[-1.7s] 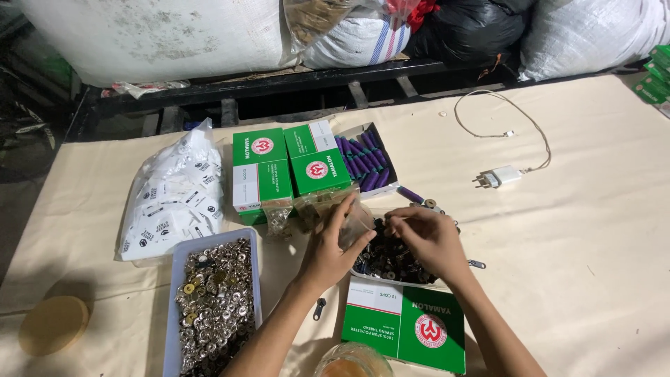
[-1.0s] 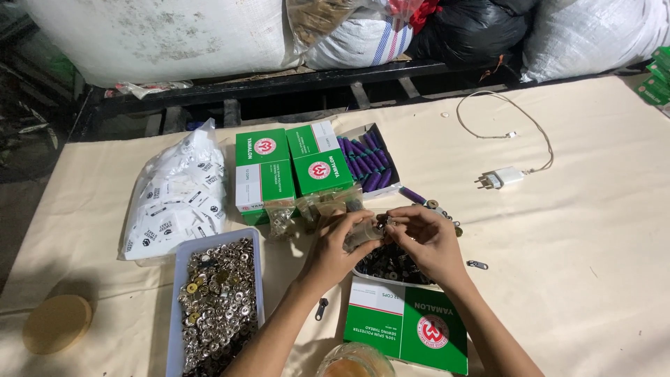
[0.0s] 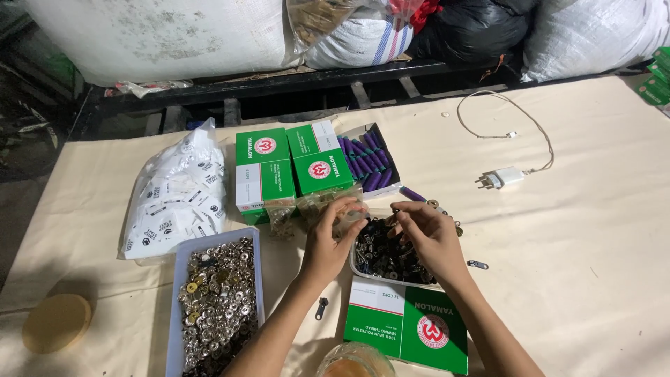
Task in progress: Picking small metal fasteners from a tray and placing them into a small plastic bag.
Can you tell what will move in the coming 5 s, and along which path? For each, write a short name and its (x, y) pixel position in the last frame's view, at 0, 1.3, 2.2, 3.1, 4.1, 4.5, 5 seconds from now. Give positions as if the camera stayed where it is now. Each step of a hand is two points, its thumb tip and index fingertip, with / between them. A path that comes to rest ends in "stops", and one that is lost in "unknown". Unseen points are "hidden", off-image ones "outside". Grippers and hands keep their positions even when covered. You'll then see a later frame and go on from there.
small clear plastic bag: (349, 218) (357, 225) (342, 220) (372, 230) (360, 222) stops
small metal fastener: hidden hidden (385, 221) (398, 218) hidden hidden hidden
left hand: (366, 218)/(357, 199) (372, 227)/(367, 208) (337, 201)/(344, 186) (388, 232)/(382, 206) (358, 218)/(360, 217) (365, 225)/(363, 224) (362, 226)/(364, 223)
right hand: (398, 216)/(392, 208) (390, 242)/(387, 230) (389, 222)/(385, 224) (401, 222)/(399, 213) (388, 253)/(386, 241) (400, 263)/(396, 252) (388, 258)/(379, 252)

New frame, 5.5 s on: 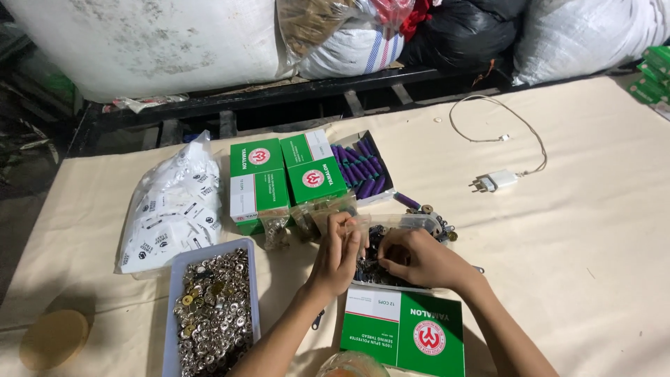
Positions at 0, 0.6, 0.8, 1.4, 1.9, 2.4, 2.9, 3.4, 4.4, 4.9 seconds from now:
small clear plastic bag: (353, 228) (362, 232) (367, 236) (370, 241) (362, 238) (322, 226) (329, 226) stops
left hand: (354, 231)/(357, 226) (363, 236)/(378, 220) (381, 244)/(378, 226) (387, 248)/(376, 223) (376, 232)/(371, 215) (302, 210)/(319, 194) (335, 208)/(342, 217) (337, 215)/(333, 203) (333, 216)/(323, 213) (338, 229)/(327, 216)
right hand: (381, 264)/(378, 259) (399, 221)/(396, 225) (404, 212)/(399, 217) (409, 220)/(404, 223) (412, 214)/(391, 207) (384, 268)/(381, 256) (383, 262)/(380, 257) (388, 238)/(384, 233) (387, 237)/(383, 228) (388, 245)/(403, 250)

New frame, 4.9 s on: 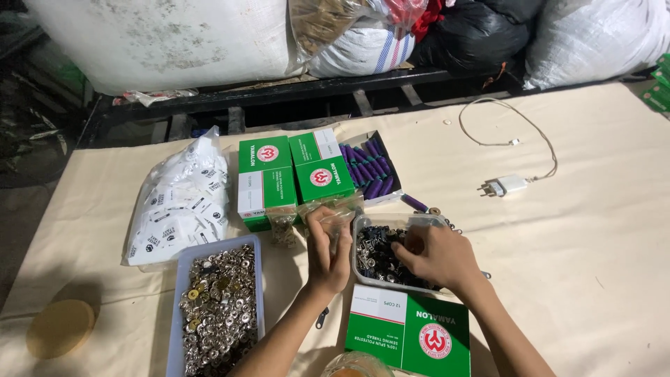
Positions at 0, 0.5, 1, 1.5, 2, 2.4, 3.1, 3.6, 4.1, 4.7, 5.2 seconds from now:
small clear plastic bag: (336, 224) (339, 220) (346, 220) (340, 221) (338, 220) (339, 219) (344, 221) (348, 221) (353, 225) (363, 234) (367, 238)
small metal fastener: hidden hidden hidden hidden hidden hidden hidden hidden (393, 218) (393, 223) (387, 230)
left hand: (345, 230)/(334, 217) (339, 221)/(333, 204) (361, 221)/(356, 202) (350, 218)/(349, 205) (344, 218)/(344, 206) (349, 218)/(347, 204) (356, 221)/(353, 205) (359, 224)/(353, 205) (368, 229)/(357, 208) (383, 240)/(369, 214) (388, 249)/(376, 219)
right hand: (394, 247)/(409, 252) (400, 258)/(400, 251) (404, 236)/(400, 228) (399, 241)/(394, 233) (402, 237)/(390, 234) (392, 248)/(382, 231) (393, 243)/(387, 237) (392, 243)/(388, 238) (398, 232)/(395, 227) (401, 234)/(396, 223) (392, 240)/(390, 221)

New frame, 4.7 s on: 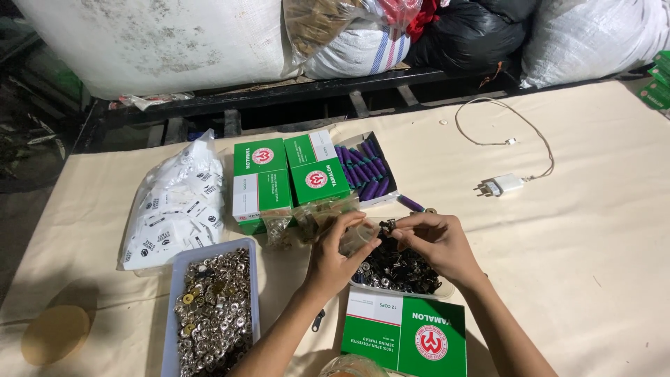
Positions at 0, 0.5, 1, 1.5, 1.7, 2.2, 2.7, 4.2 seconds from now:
small clear plastic bag: (358, 236) (362, 239) (325, 229) (326, 226) (325, 224) (322, 228) (327, 223) (349, 236)
left hand: (378, 241)/(364, 216) (383, 250)/(371, 221) (296, 201)/(330, 197) (312, 201)/(336, 220) (313, 200)/(331, 227) (302, 205)/(324, 206) (344, 216)/(332, 214) (350, 249)/(362, 241)
right hand: (396, 235)/(392, 224) (387, 241)/(385, 222) (386, 234)/(385, 227) (377, 262)/(376, 235) (374, 267)/(371, 240) (380, 261)/(375, 244) (393, 235)/(382, 208) (374, 263)/(364, 255)

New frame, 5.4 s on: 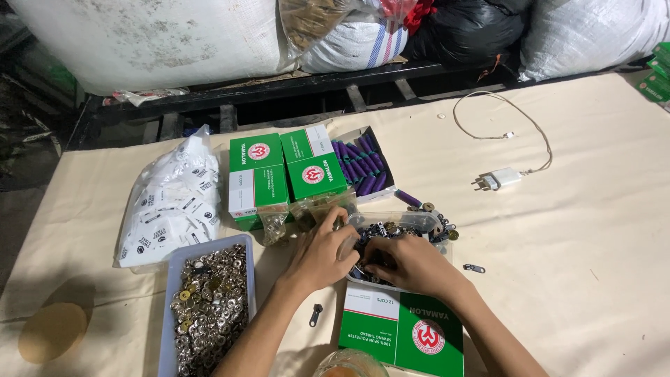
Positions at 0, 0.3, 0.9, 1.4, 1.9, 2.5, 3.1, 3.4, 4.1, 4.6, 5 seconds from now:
left hand: (350, 254)/(356, 243) (351, 251)/(348, 251) (362, 238)/(359, 241) (365, 238)/(366, 235) (366, 236)/(376, 222) (371, 237)/(376, 227) (365, 243)/(356, 247) (359, 245)/(355, 247) (375, 239)/(343, 235) (363, 244)/(354, 230) (361, 243)/(359, 233)
right hand: (372, 269)/(367, 258) (376, 257)/(380, 248) (380, 240)/(373, 234) (380, 236)/(371, 228) (383, 227)/(375, 224) (380, 238)/(374, 230) (376, 238)/(371, 235) (370, 246)/(362, 236) (396, 227)/(388, 230) (388, 232)/(377, 212) (372, 245)/(363, 239)

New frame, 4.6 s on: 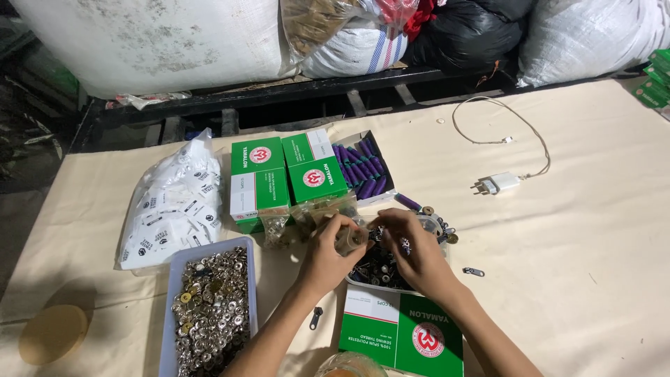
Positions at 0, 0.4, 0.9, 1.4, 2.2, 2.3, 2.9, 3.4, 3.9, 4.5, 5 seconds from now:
small clear plastic bag: (350, 239) (351, 245) (323, 225) (315, 220) (318, 223) (321, 227) (325, 225) (331, 227) (337, 225) (342, 227) (329, 221)
left hand: (363, 247)/(355, 233) (361, 246)/(360, 235) (309, 205)/(323, 218) (321, 215)/(316, 210) (324, 206)/(313, 206) (315, 205)/(321, 206) (332, 213)/(339, 223) (342, 218)/(344, 226) (345, 221)/(347, 228) (348, 222)/(351, 231) (339, 226)/(335, 209)
right hand: (388, 235)/(377, 215) (372, 247)/(363, 242) (388, 242)/(381, 233) (406, 235)/(394, 225) (392, 233)/(393, 231) (391, 229)/(390, 226) (374, 285)/(379, 236) (400, 227)/(394, 218) (406, 274)/(404, 255) (415, 249)/(410, 247) (425, 251)/(418, 248)

